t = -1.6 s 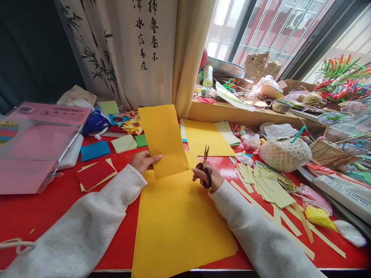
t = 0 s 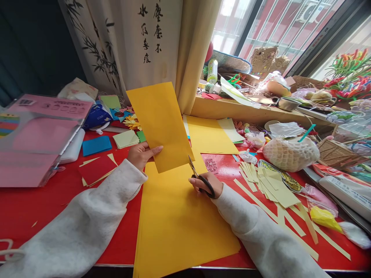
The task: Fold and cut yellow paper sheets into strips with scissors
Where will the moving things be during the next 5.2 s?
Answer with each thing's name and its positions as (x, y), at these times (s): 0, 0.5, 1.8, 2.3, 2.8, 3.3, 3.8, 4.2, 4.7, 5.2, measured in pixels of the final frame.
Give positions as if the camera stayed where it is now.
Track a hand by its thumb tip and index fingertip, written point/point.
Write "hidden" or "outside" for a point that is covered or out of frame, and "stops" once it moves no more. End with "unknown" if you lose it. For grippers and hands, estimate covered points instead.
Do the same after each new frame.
yellow paper rectangle with diagonal crease: (161, 127) (160, 126) (164, 129) (164, 131) (164, 130) (167, 132) (168, 134) (169, 136) (172, 140) (174, 141)
left hand: (165, 146)/(162, 142) (164, 145)/(162, 142) (167, 148)/(165, 144) (168, 149)/(166, 145) (168, 149)/(166, 145) (169, 151)/(167, 147) (169, 152)/(168, 149) (171, 153)/(169, 150) (172, 156)/(171, 153) (173, 157)/(172, 154)

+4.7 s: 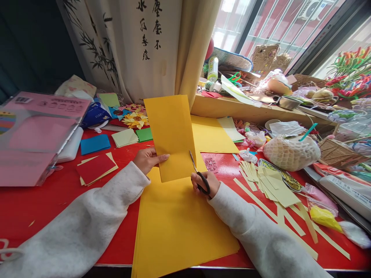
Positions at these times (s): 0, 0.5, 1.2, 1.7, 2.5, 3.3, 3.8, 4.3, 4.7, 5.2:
black-handled scissors: (199, 175) (199, 175) (201, 174) (200, 174) (201, 173) (202, 172) (227, 156) (218, 160) (213, 162) (205, 172)
yellow paper rectangle with diagonal crease: (172, 138) (173, 140) (176, 144) (176, 145) (178, 149) (180, 156) (183, 158) (187, 166) (184, 167) (172, 152)
left hand: (171, 155)/(170, 152) (172, 156)/(171, 153) (175, 160)/(174, 157) (175, 160)/(174, 157) (176, 162)/(176, 160) (176, 162)/(176, 158) (177, 165)/(177, 160) (181, 177)/(183, 171) (180, 172)/(180, 168) (171, 159)/(171, 155)
right hand: (189, 172)/(197, 188) (188, 174)/(197, 188) (192, 171)/(197, 186) (190, 172)/(198, 187) (191, 170)/(199, 186) (191, 170)/(201, 184) (213, 155)/(212, 154) (203, 166)/(205, 159) (200, 168)/(202, 160) (195, 173)/(206, 185)

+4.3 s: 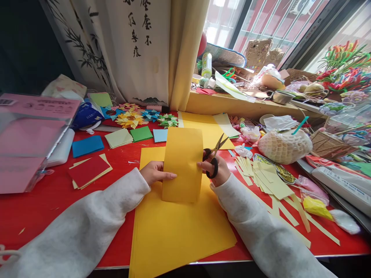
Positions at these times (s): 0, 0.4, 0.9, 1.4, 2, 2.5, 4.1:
black-handled scissors: (213, 157) (208, 159) (201, 169) (198, 173) (197, 171) (196, 171) hidden
yellow paper rectangle with diagonal crease: (183, 164) (179, 166) (167, 151) (167, 151) (173, 157) (173, 158) (179, 166)
left hand: (177, 175)/(179, 170) (175, 171)/(176, 167) (166, 158)/(166, 154) (168, 157)/(167, 154) (174, 163)/(174, 160) (174, 164)/(174, 161) (177, 170)/(179, 167)
right hand: (199, 164)/(200, 156) (195, 166)/(197, 158) (190, 171)/(201, 183) (187, 172)/(196, 187) (186, 169)/(198, 182) (183, 173)/(201, 179) unknown

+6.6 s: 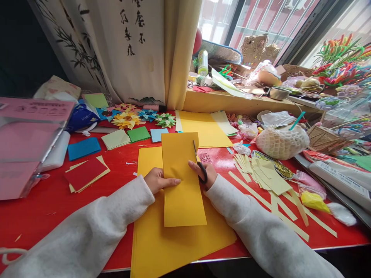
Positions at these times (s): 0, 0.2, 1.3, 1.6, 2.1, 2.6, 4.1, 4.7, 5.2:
black-handled scissors: hidden (200, 163) (205, 161) (211, 155) (174, 190) (171, 203) stops
yellow paper rectangle with diagonal crease: (183, 178) (183, 180) (185, 188) (181, 178) (133, 133) (142, 138) (149, 145) (157, 153) (160, 156)
thin yellow paper offcut strips: hidden hidden hidden hidden (200, 158) (199, 172) (207, 174) (207, 169) (277, 170)
left hand: (182, 181)/(185, 176) (182, 182)/(185, 176) (184, 190)/(188, 185) (180, 181)/(182, 176) (143, 141)/(141, 135) (148, 145)/(148, 140) (153, 150)/(153, 145) (159, 157)/(159, 154) (160, 159)/(160, 156)

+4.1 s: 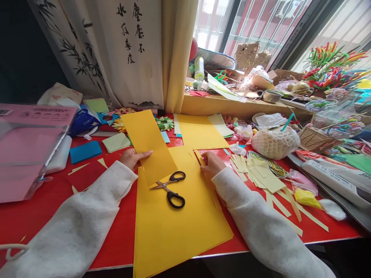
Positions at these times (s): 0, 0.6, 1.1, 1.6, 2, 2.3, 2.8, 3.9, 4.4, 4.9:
yellow paper rectangle with diagonal crease: (149, 147) (157, 155) (159, 157) (162, 158) (164, 160) (162, 162) (164, 165) (173, 182) (170, 193) (173, 198)
thin yellow paper offcut strips: (205, 175) (205, 169) (271, 169) (268, 170) (265, 171) stops
left hand: (153, 152)/(153, 147) (159, 158)/(158, 155) (160, 161)/(160, 158) (161, 163)/(163, 159) (153, 150)/(156, 151) (153, 151)/(155, 152) (155, 154)/(154, 149) (149, 143)/(155, 148) (157, 153)/(161, 154) (159, 154)/(164, 156)
right hand: (203, 166)/(202, 157) (211, 157)/(206, 155) (260, 151)/(258, 152) (218, 145)/(216, 148) (172, 146)/(174, 153) (172, 150)/(172, 157) (172, 155)/(172, 160) (177, 159)/(173, 163) (162, 150)/(161, 145) (156, 149)/(156, 151)

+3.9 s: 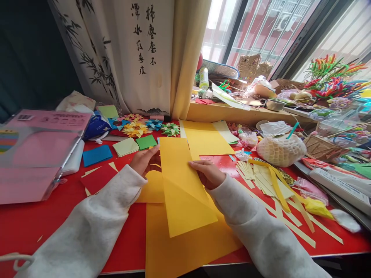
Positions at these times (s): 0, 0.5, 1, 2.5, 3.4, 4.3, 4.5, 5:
yellow paper rectangle with diagonal crease: (184, 187) (181, 197) (183, 203) (181, 185) (198, 161) (174, 161) (175, 162) (182, 181)
left hand: (162, 148)/(166, 153) (168, 158)/(171, 159) (170, 159)/(174, 161) (173, 169)/(176, 172) (173, 173)/(175, 180) unknown
right hand: (187, 165)/(184, 168) (174, 155)/(172, 150) (166, 154)/(167, 156) (188, 138)/(188, 141) (215, 124)/(215, 126) (149, 194)/(154, 188) (179, 137)/(183, 137) (185, 145)/(181, 143)

